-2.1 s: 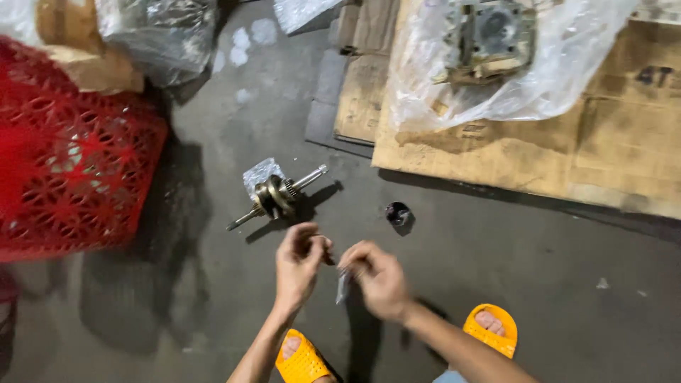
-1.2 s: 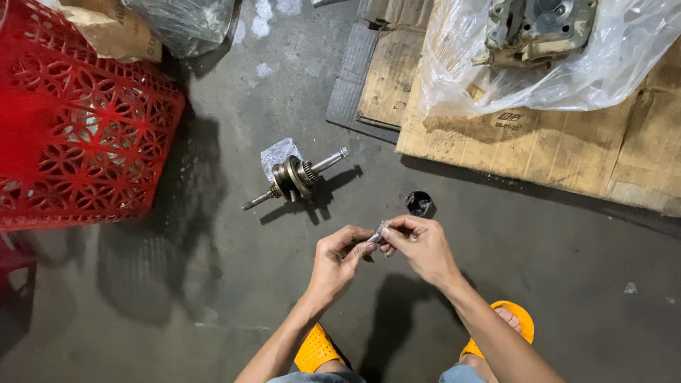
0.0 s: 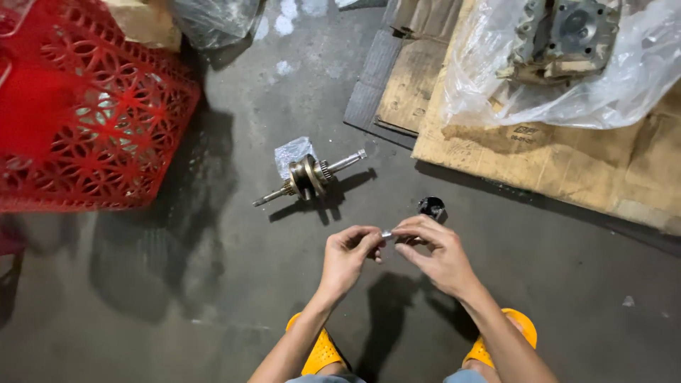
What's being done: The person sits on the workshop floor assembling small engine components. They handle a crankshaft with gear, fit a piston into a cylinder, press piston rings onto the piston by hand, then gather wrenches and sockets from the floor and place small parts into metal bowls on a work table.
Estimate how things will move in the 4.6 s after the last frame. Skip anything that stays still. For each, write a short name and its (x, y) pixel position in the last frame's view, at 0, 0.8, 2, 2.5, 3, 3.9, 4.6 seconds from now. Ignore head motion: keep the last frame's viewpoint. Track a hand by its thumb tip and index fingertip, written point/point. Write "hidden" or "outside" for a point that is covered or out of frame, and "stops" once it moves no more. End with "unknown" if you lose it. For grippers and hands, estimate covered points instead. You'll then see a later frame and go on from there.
steel piston pin: (386, 234) (404, 260) (431, 228) (411, 235) (388, 243) (420, 224) (401, 238)
black piston: (431, 207) (431, 207) (394, 235) (354, 225) (366, 230) (358, 217) (356, 231)
left hand: (375, 235)/(381, 235) (390, 260)/(390, 261) (371, 213)/(403, 229) (334, 253)/(351, 202) (360, 264)/(362, 204) (331, 214)/(346, 190) (336, 251)/(364, 213)
right hand: (401, 244)/(397, 231) (408, 267)/(411, 258) (409, 267)/(396, 211) (425, 243)/(418, 217) (397, 256)/(405, 242) (427, 233)/(433, 221) (412, 247)/(413, 233)

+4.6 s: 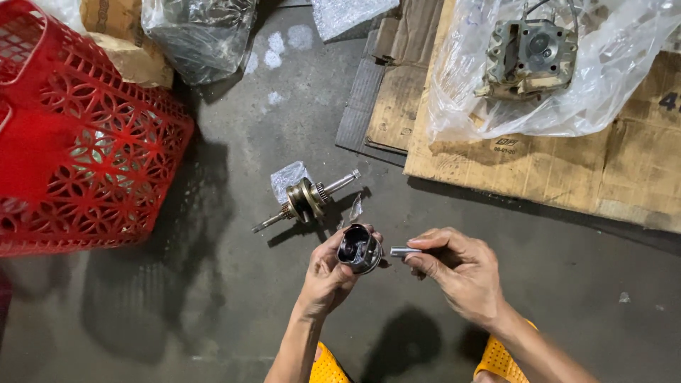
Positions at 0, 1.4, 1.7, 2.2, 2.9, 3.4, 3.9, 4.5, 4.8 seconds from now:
steel piston pin: (404, 252) (406, 264) (412, 266) (420, 263) (415, 283) (402, 283) (411, 286) (478, 240) (465, 218)
black piston: (359, 249) (381, 266) (387, 270) (404, 280) (396, 295) (384, 288) (390, 289) (369, 294) (368, 278)
left hand: (344, 269)/(366, 230) (395, 291)/(380, 245) (403, 300)/(389, 251) (424, 305)/(391, 257) (401, 320)/(385, 265) (395, 312)/(382, 273) (402, 320)/(390, 278) (381, 318)/(377, 275) (384, 302)/(367, 257)
right hand: (415, 260)/(415, 246) (419, 267)/(417, 260) (421, 274)/(418, 267) (428, 267)/(426, 264) (422, 286)/(417, 274) (409, 289)/(410, 280) (420, 291)/(423, 288) (467, 257)/(472, 263) (477, 224)/(470, 204)

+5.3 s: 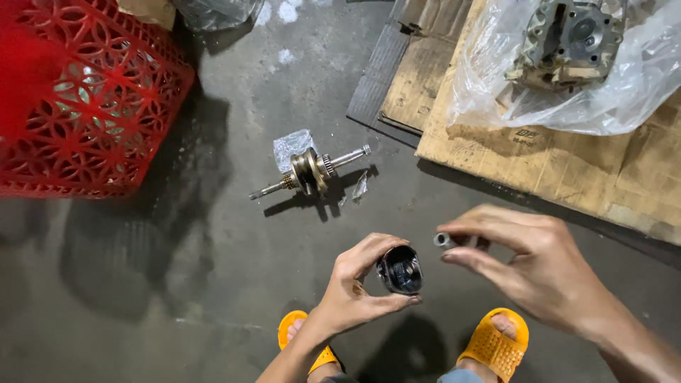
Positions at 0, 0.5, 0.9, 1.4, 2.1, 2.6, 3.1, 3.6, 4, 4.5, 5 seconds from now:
steel piston pin: (443, 240) (403, 269) (396, 279) hidden hidden (400, 282) hidden hidden hidden (390, 189) (342, 175)
black piston: (400, 270) (399, 282) (402, 283) (400, 301) (398, 301) (405, 279) (402, 264) (514, 115) outside hidden hidden
left hand: (414, 299)/(405, 246) (417, 310)/(411, 251) (415, 317)/(413, 257) (400, 333)/(412, 273) (403, 338)/(411, 281) (419, 317)/(408, 249) (414, 303)/(408, 248) (389, 224)/(384, 185) (316, 231)/(319, 225) (326, 212)/(326, 208) (309, 196)/(303, 179)
right hand: (463, 245)/(450, 219) (418, 294)/(407, 271) (415, 291)/(403, 274) (405, 287)/(412, 282) (405, 294)/(411, 290) (416, 289)/(408, 279) (422, 276)/(409, 253) (497, 161)/(494, 142) outside (400, 190)/(400, 180) (349, 177)/(344, 168)

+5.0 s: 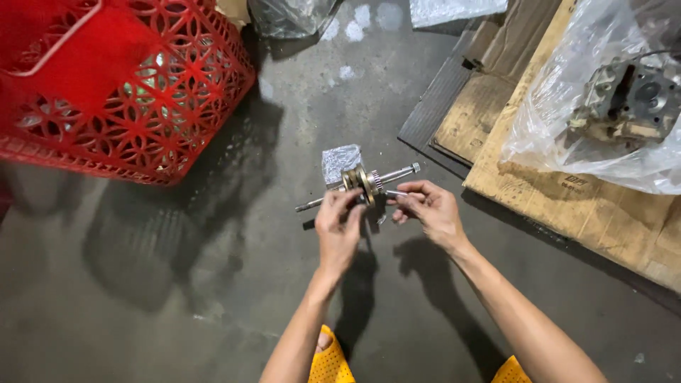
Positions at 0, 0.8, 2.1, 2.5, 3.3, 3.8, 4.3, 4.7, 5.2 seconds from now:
steel piston pin: (396, 194) (355, 169) (351, 176) (354, 172) hidden hidden hidden hidden hidden
crankshaft with gear: (359, 186) (358, 193) (363, 202) (366, 196) (484, 159) outside outside outside outside
left hand: (365, 211)/(361, 194) (345, 177)/(344, 166) (348, 187)/(340, 173) (351, 184)/(343, 166) (323, 227)/(318, 212) unknown
right hand: (404, 197)/(399, 188) (371, 165)/(363, 161) (364, 181)/(362, 166) (367, 185)/(362, 163) (488, 136)/(493, 138) outside outside outside unknown

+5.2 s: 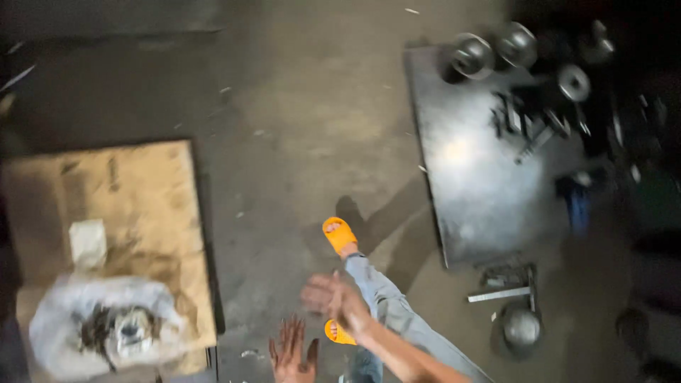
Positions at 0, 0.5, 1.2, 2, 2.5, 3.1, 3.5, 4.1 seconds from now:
left hand: (317, 343)/(300, 320) (433, 267)/(430, 250) (626, 125)/(623, 120) (666, 120)/(659, 116) outside (611, 142)/(605, 140) (590, 179)/(599, 164) (580, 179)/(579, 178)
right hand: (334, 276)/(304, 293) (524, 227)/(507, 231) (613, 161)/(600, 162) (650, 149)/(639, 149) (653, 150)/(643, 150) (600, 215)/(597, 218) (579, 212)/(599, 207) (574, 215)/(587, 209)

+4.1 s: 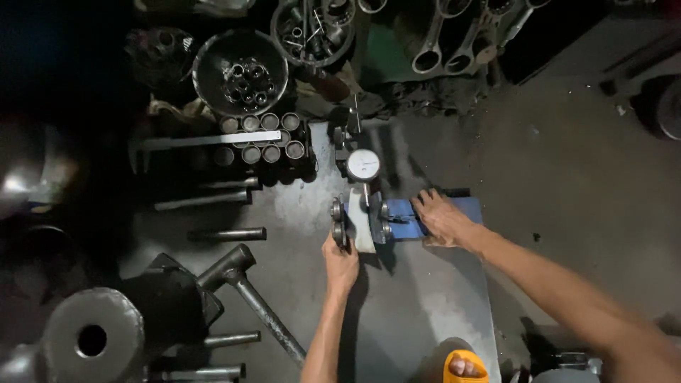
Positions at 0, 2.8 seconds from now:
blue truing stand with dial gauge: (402, 220) (317, 217)
right hand: (430, 245)/(417, 201) outside

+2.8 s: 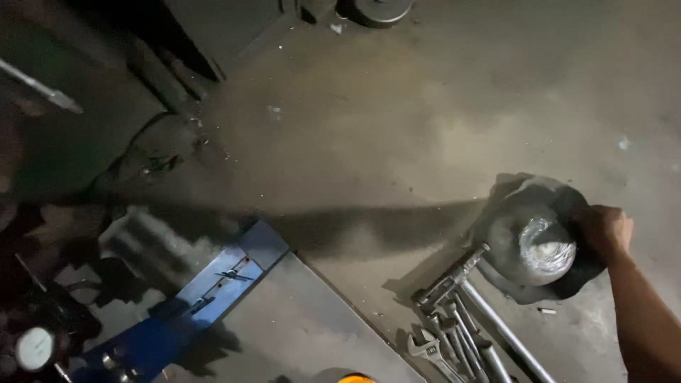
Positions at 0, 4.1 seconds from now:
round metal block on dark base: (543, 247) (372, 75)
bunch of wrenches and steel tools: (468, 330) (285, 139)
right hand: (588, 208)/(589, 209) (301, 213)/(313, 213)

